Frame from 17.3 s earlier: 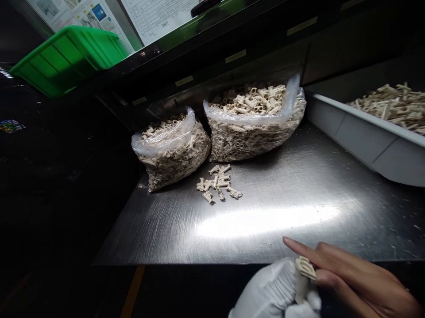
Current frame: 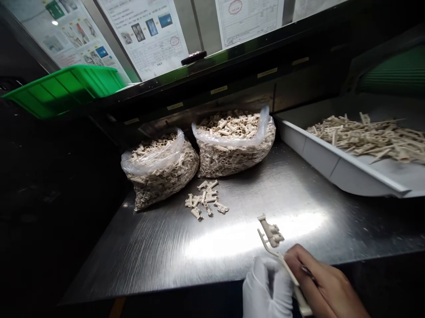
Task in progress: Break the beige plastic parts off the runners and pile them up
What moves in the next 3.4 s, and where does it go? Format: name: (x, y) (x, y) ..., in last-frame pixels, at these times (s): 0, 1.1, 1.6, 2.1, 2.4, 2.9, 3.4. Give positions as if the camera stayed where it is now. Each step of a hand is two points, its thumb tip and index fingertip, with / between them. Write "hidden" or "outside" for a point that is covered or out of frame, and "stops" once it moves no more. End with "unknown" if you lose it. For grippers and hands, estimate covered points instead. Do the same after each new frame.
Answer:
beige plastic parts: (271, 231) (282, 279) (296, 280) (285, 277) (283, 276) (275, 266) (291, 278)
left hand: (280, 261)/(283, 281) (291, 260)/(300, 281) (274, 252)/(299, 271) (290, 261)/(289, 253) (292, 263)/(290, 253) (288, 264)/(289, 256) (285, 263)/(293, 288)

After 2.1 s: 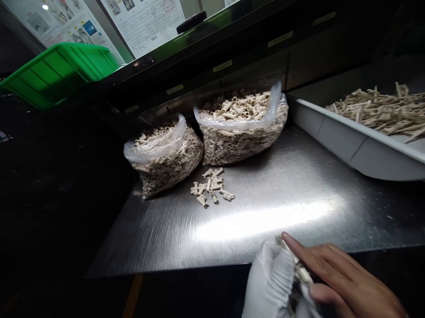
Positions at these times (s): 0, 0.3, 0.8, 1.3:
beige plastic parts: (295, 263) (293, 263) (284, 253) (302, 266)
left hand: (301, 249)/(299, 240) (304, 250)/(300, 240) (299, 252)/(299, 242) (297, 251)/(303, 275)

